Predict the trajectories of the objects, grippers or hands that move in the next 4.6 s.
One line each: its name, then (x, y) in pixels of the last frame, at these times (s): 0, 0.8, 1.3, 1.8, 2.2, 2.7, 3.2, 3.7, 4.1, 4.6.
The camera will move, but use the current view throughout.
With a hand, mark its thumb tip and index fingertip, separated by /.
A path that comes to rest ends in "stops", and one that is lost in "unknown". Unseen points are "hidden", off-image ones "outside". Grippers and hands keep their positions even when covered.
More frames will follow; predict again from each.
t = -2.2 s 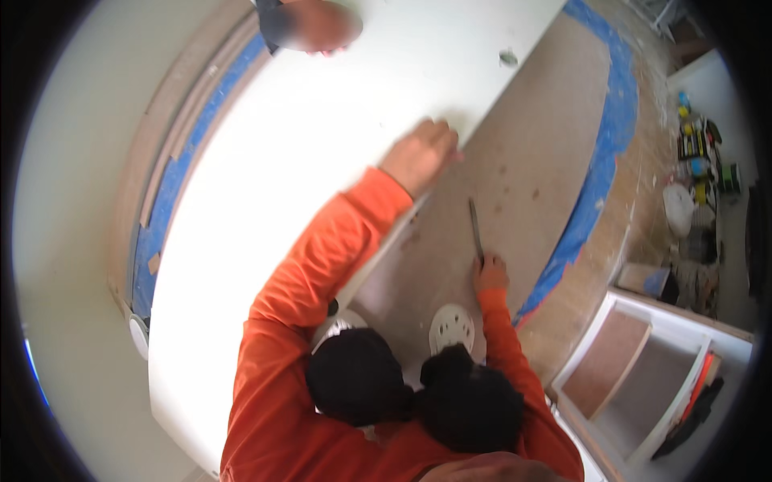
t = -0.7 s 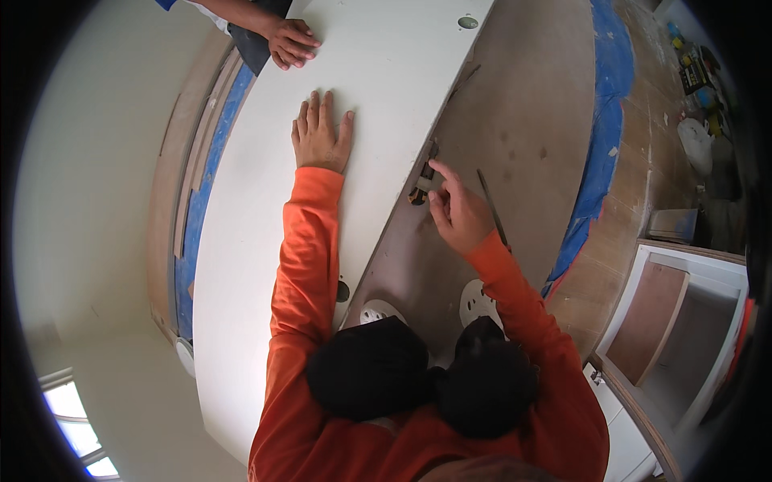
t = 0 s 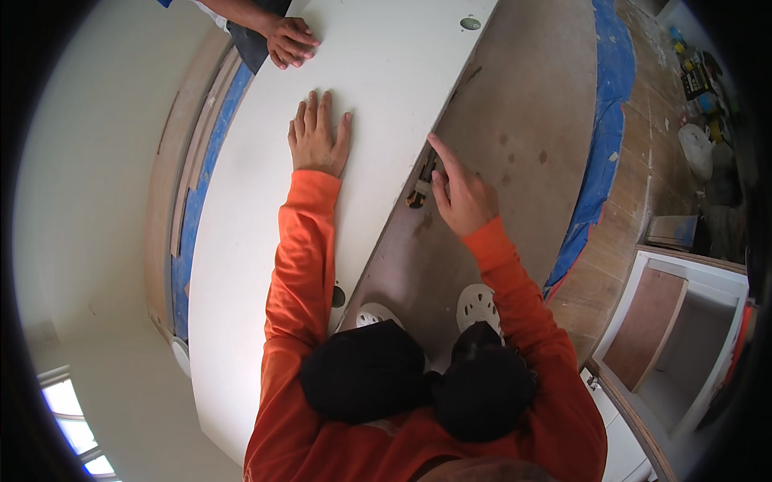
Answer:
right hand: (439, 175)/(435, 143) (438, 177)/(434, 142) (433, 160)/(433, 133) (429, 139)/(420, 138) (422, 137)/(418, 137) (439, 145)/(427, 146) (441, 138)/(430, 139) (463, 141)/(467, 159) (434, 152)/(441, 168) (476, 156)/(476, 157)

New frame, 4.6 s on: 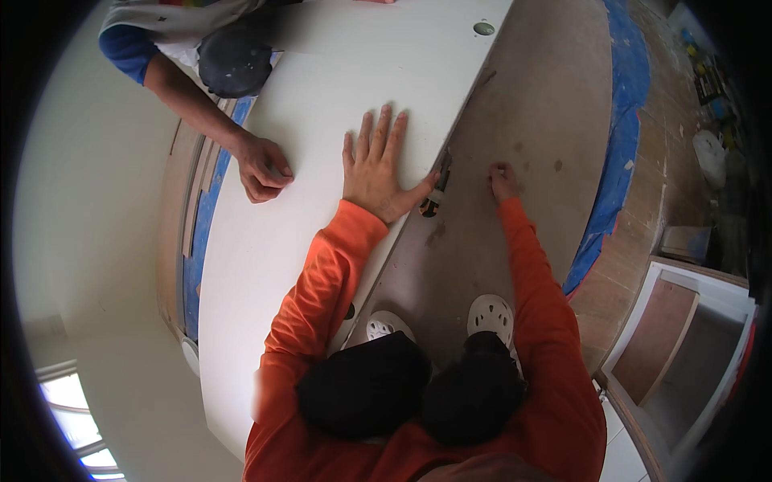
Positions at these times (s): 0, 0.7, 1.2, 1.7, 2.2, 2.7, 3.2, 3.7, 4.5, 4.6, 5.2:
metal file with yellow and black handle: (479, 86) (469, 114) (564, 106) (546, 195) (537, 191) (551, 194) (546, 189) (534, 185) (555, 246) (557, 248) (474, 262)
left hand: (429, 177)/(402, 112) (443, 157)/(413, 94) (456, 141)/(462, 92) (443, 118)/(454, 85) (450, 114)/(459, 82) unknown
right hand: (489, 165)/(489, 166) (449, 128)/(459, 125) (580, 60)/(583, 58) (588, 192)/(559, 205) (573, 186)/(539, 200) (599, 200)/(566, 208) (587, 191)/(558, 202) (581, 189)/(549, 201) (593, 238)/(579, 222) (594, 244)/(584, 225) (541, 239)/(519, 266)

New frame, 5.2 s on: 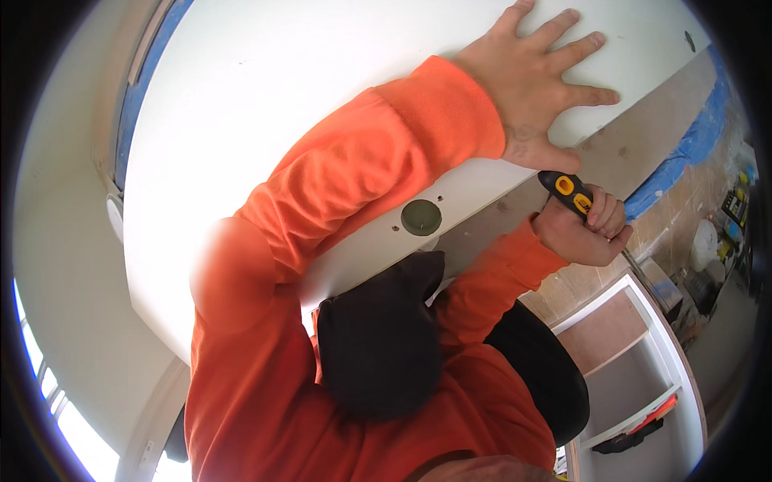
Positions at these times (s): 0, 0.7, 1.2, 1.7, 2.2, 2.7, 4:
metal file with yellow and black handle: (606, 229) (614, 259) (621, 243) (673, 228) (683, 196) (690, 232) (686, 207)
left hand: (548, 129)/(603, 74) (584, 102)/(611, 83) (590, 105)/(608, 79) (609, 63)/(649, 51) unknown
right hand: (634, 231)/(609, 244) (629, 258)/(601, 262) (632, 243)/(609, 248) (672, 224)/(655, 222) (682, 193)/(663, 191) (689, 221)/(674, 219) (686, 200)/(669, 197)

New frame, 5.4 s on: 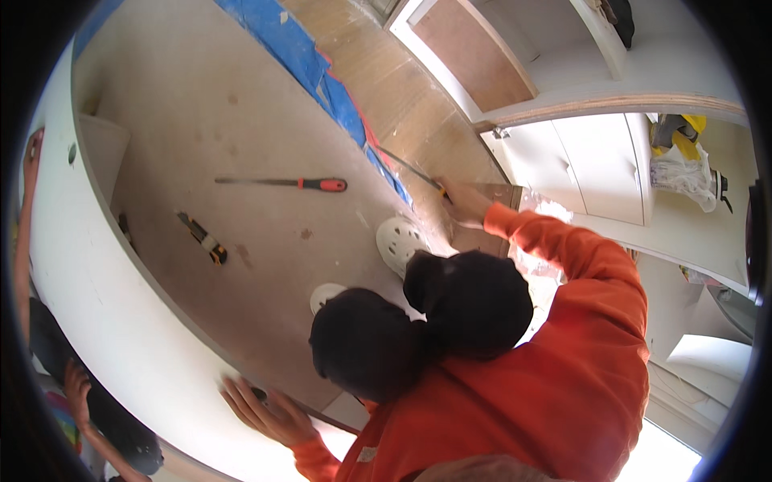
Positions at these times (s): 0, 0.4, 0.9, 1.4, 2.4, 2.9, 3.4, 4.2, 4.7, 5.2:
metal file with yellow and black handle: (442, 192) (428, 193) (445, 159) (487, 142) (354, 200) stops
claw hammer with orange handle: outside outside outside outside outside outside (609, 70) (251, 303) (219, 294) (220, 291)
left hand: (269, 391)/(238, 380) (315, 419)/(281, 410) (320, 407)/(285, 394) (307, 398)/(274, 385) (300, 396)/(269, 385) (302, 401)/(271, 392) (302, 394)/(273, 382) (145, 289)/(116, 280) stops
right hand: (441, 198)/(436, 179) (433, 212)/(427, 205) (439, 148)/(432, 152) (476, 118)/(458, 63) outside outside (591, 3)/(565, 3) (188, 229)/(203, 245) (162, 206)/(181, 224) (162, 204)/(181, 219)

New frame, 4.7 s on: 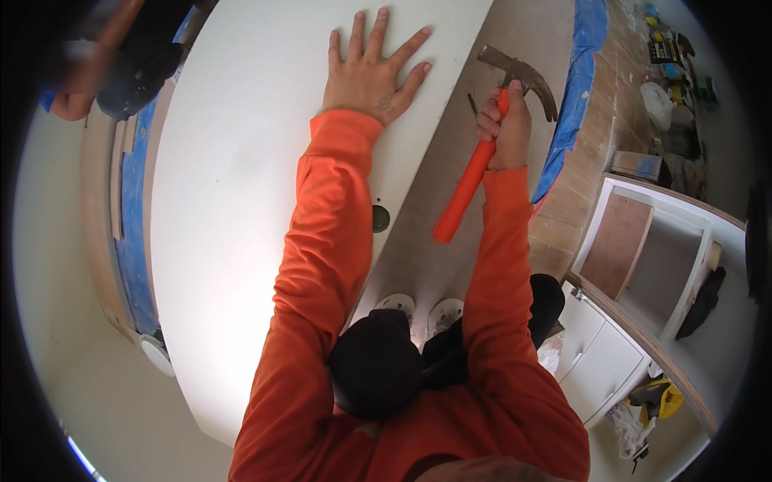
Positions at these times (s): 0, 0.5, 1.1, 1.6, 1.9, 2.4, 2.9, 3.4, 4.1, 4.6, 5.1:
claw hammer with orange handle: (480, 154) (482, 155) (479, 155) (485, 152) (484, 163) (472, 182) (464, 196) (456, 211) (444, 227) (442, 233) (440, 241)
right hand: (517, 79)/(494, 94) (517, 78)/(498, 94) (515, 78)/(497, 95) (514, 72)/(500, 93) (515, 83)/(498, 102) (510, 107)/(489, 124) (504, 123)/(483, 141) (499, 138)/(476, 155) (489, 156)/(465, 173) (485, 165)/(460, 180) (482, 169)/(456, 183)

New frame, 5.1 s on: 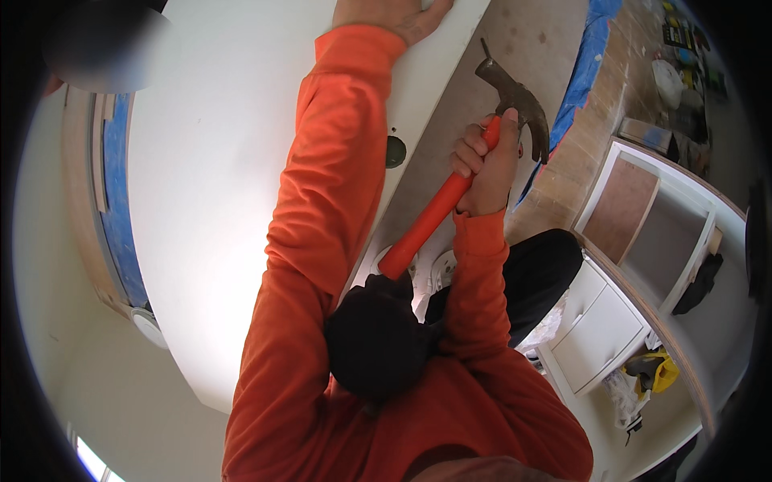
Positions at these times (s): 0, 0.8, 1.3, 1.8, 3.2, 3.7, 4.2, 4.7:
claw hammer with orange handle: (460, 181) (457, 186) (446, 179) (458, 177) (435, 182) (429, 193) (436, 207) (431, 218)
right hand: (506, 107)/(476, 119) (507, 110)/(478, 125) (497, 102)/(468, 118) (506, 102)/(477, 114) (490, 104)/(459, 120) (485, 114)/(456, 130) (489, 133)/(460, 148) (485, 146)/(455, 158)

